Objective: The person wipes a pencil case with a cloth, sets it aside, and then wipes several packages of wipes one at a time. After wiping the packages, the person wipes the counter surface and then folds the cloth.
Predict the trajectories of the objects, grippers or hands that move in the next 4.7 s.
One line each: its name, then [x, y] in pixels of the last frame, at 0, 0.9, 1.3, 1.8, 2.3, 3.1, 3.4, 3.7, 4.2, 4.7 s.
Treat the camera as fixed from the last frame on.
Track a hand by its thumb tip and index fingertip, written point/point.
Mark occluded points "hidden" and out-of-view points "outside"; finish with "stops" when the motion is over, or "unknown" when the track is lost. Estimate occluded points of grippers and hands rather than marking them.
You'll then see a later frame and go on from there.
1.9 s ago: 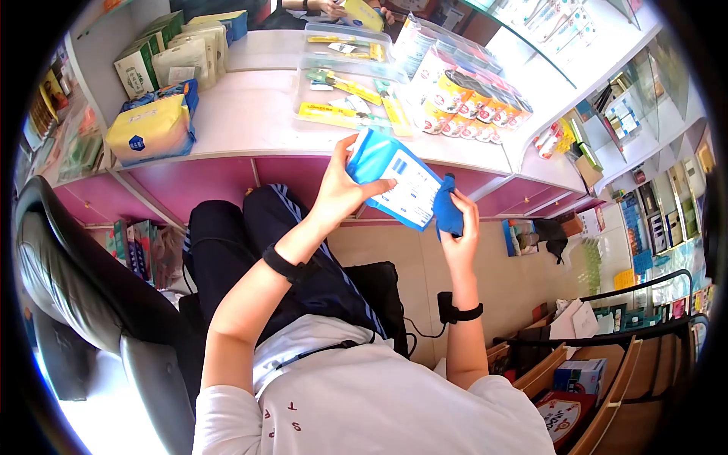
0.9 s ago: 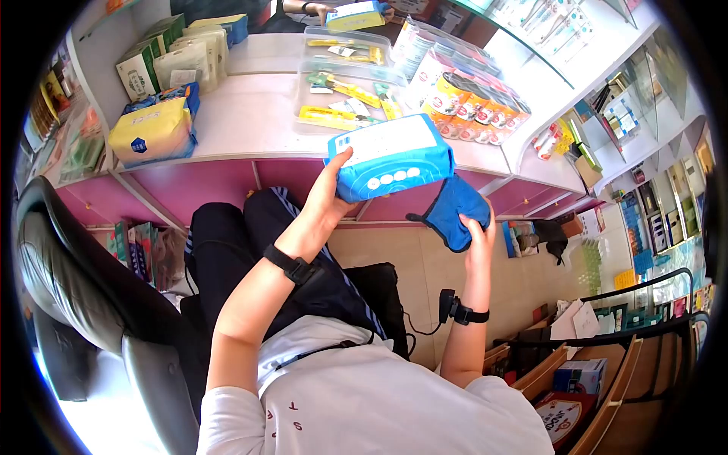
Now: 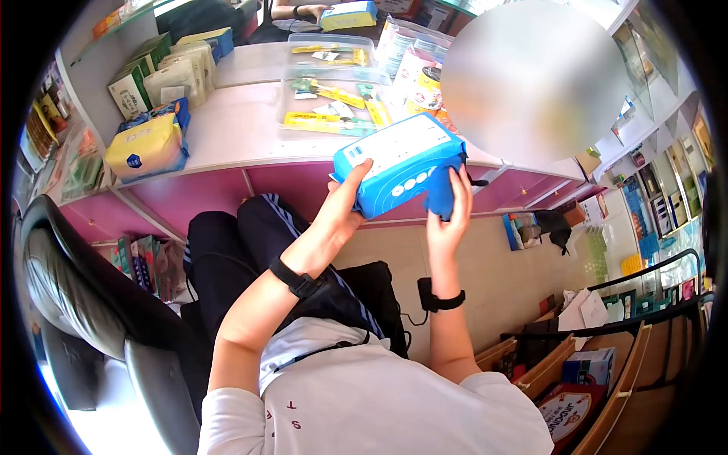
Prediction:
yellow and blue wipes pack: [398, 164] [395, 166] [400, 182] [420, 196] [412, 213] [413, 225] [405, 222] [400, 233] [399, 206] [393, 206]
dark blue cloth: [442, 191] [455, 222] [459, 195] [473, 205] [456, 212] [457, 220] [512, 212] [440, 219] [463, 213] [441, 217]
left hand: [365, 157]/[363, 162] [366, 168]/[344, 155] [375, 179]/[352, 153] [404, 216]/[398, 146] [400, 234]/[414, 167] [412, 247]/[405, 182] [411, 231]/[393, 186] [421, 230]/[403, 194] [395, 182]/[390, 174] [385, 168]/[387, 172]
right hand: [436, 197]/[452, 167] [459, 222]/[469, 206] [457, 192]/[466, 175] [472, 203]/[483, 187] [449, 221]/[466, 186] [454, 218]/[465, 198] [502, 204]/[519, 199] [444, 226]/[450, 200] [467, 212]/[480, 198] [434, 225]/[442, 191]

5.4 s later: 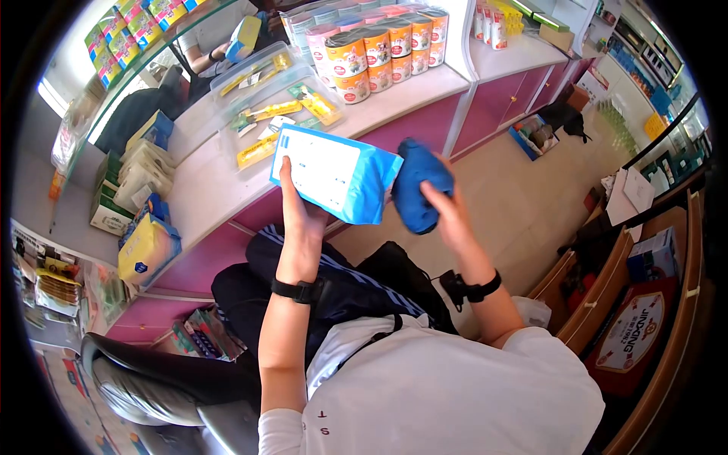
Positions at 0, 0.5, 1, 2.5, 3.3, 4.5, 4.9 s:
yellow and blue wipes pack: [334, 173] [332, 176] [321, 170] [272, 151] [195, 221] [160, 274] [166, 273]
dark blue cloth: [420, 185] [415, 179] [385, 207] [363, 184] [258, 202] [197, 183] [206, 202]
left hand: [283, 155]/[309, 146] [285, 159]/[308, 152] [281, 158]/[300, 151] [210, 185]/[207, 176] [158, 245]/[161, 251] [132, 304]/[136, 312] [135, 300]/[139, 308]
right hand: [422, 179]/[426, 152] [396, 180]/[413, 151] [383, 213]/[368, 193] [351, 129]/[334, 141] [232, 184]/[245, 186] [195, 197]/[183, 191] [214, 219]/[194, 210]

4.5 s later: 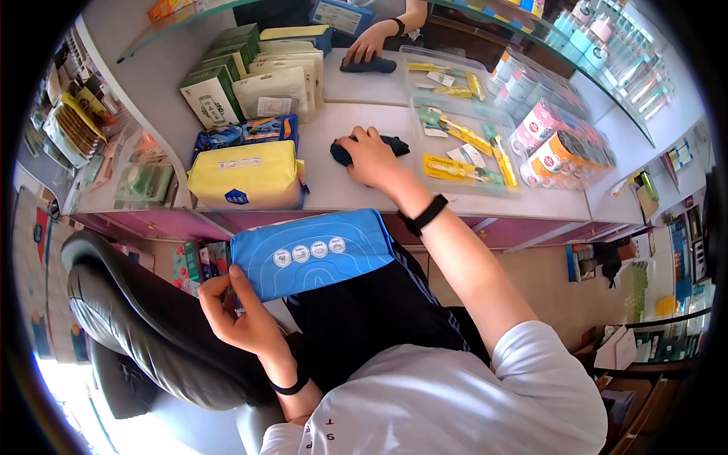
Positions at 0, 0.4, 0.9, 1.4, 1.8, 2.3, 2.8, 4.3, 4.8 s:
yellow and blue wipes pack: [312, 253] [329, 260] [301, 274] [309, 303] [303, 300] [271, 301] [264, 299] [275, 284] [276, 284]
dark blue cloth: [366, 149] [387, 188] [384, 175] [366, 187] [403, 210] [523, 214] [339, 121] [335, 136] [359, 135]
left hand: [232, 267]/[235, 280] [248, 268]/[250, 282] [216, 297]/[222, 308] [222, 334]/[225, 338] [215, 329]/[220, 335] [209, 313]/[213, 324] [202, 317]/[208, 327] [206, 303]/[212, 314] [206, 302]/[213, 315]
right hand: [354, 162]/[340, 143] [382, 211]/[367, 187] [390, 187]/[369, 170] [355, 201]/[346, 182] [391, 224]/[388, 201] [528, 205]/[533, 192] [313, 144]/[313, 119] [318, 153]/[310, 130] [347, 144]/[338, 133]

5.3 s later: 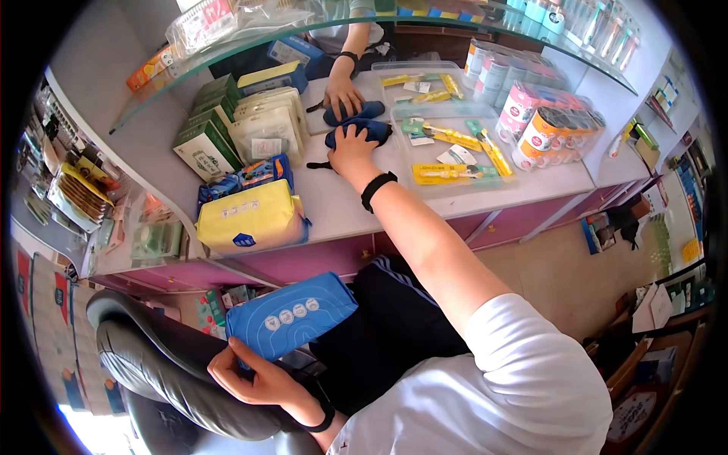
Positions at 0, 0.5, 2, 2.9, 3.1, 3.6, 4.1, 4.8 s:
yellow and blue wipes pack: [291, 315] [295, 319] [299, 322] [300, 325] [300, 324] [302, 321] [302, 322] [310, 330]
dark blue cloth: [358, 135] [373, 167] [367, 153] [367, 158] [364, 150] [364, 153] [371, 164] [377, 202]
right hand: [332, 150]/[341, 125] [346, 183]/[362, 151] [350, 161]/[354, 137] [355, 168]/[353, 142] [352, 157]/[351, 133] [346, 165]/[350, 138] [352, 181]/[355, 151] [365, 231]/[361, 205]

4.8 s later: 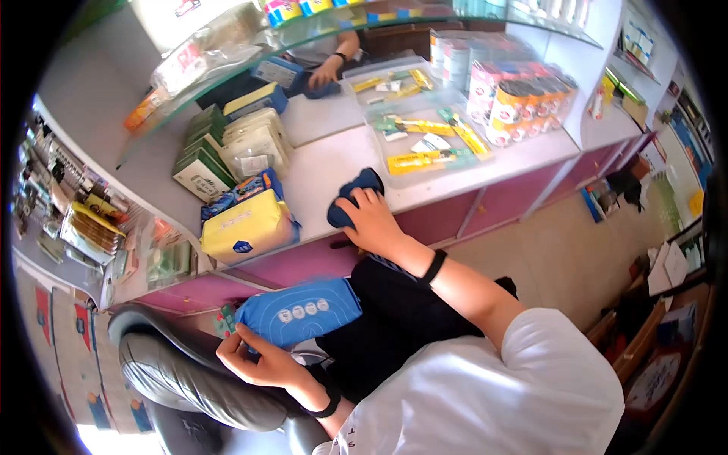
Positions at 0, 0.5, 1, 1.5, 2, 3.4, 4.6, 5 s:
yellow and blue wipes pack: [298, 313] [304, 315] [302, 321] [322, 251] [326, 150] [354, 162] [322, 132] [326, 128]
dark blue cloth: [355, 197] [397, 210] [516, 179] [525, 220] [398, 218] [393, 227] [411, 235] [408, 238]
left hand: [235, 324]/[241, 334] [240, 322]/[246, 333] [242, 322]/[248, 335] [252, 213]/[246, 229] [257, 147]/[258, 159] [348, 170]/[357, 112] [324, 146]/[320, 109] [328, 138]/[324, 100]
right hand: [348, 225]/[340, 201] [409, 233]/[396, 219] [516, 173]/[512, 161] [522, 204]/[511, 188] [396, 205]/[382, 166] [400, 212]/[388, 163] [416, 229]/[392, 190] [412, 232]/[387, 199]

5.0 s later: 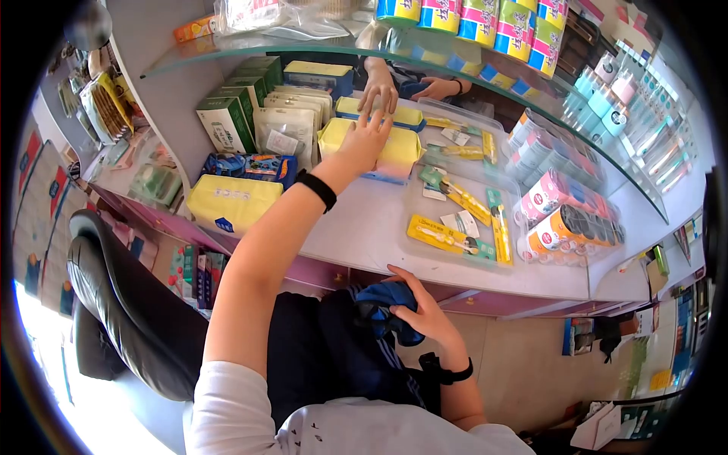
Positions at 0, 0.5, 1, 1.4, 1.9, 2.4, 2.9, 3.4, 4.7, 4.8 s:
yellow and blue wipes pack: [231, 205] [231, 205] [231, 205] [238, 210] [271, 218] [345, 200] [351, 178] stops
dark blue cloth: [388, 312] [386, 313] [295, 289] [278, 282] [316, 291] [374, 269] [351, 261] [315, 252] [229, 220] [236, 222]
left hand: [370, 159]/[387, 120] [346, 163]/[342, 118] [182, 181]/[175, 178] [187, 199]/[197, 200] [201, 206]/[211, 218] [280, 194]/[284, 191] [328, 207]/[316, 169] [268, 242]/[267, 229] [210, 224]/[207, 209] [218, 226]/[215, 210]
right hand: [395, 308]/[390, 264] [392, 307]/[385, 272] [299, 285]/[291, 227] [280, 274]/[284, 213] [322, 285]/[331, 219] [381, 254]/[404, 210] [355, 252]/[377, 206] [305, 267]/[316, 215] [232, 235]/[227, 224] [242, 240]/[238, 232]

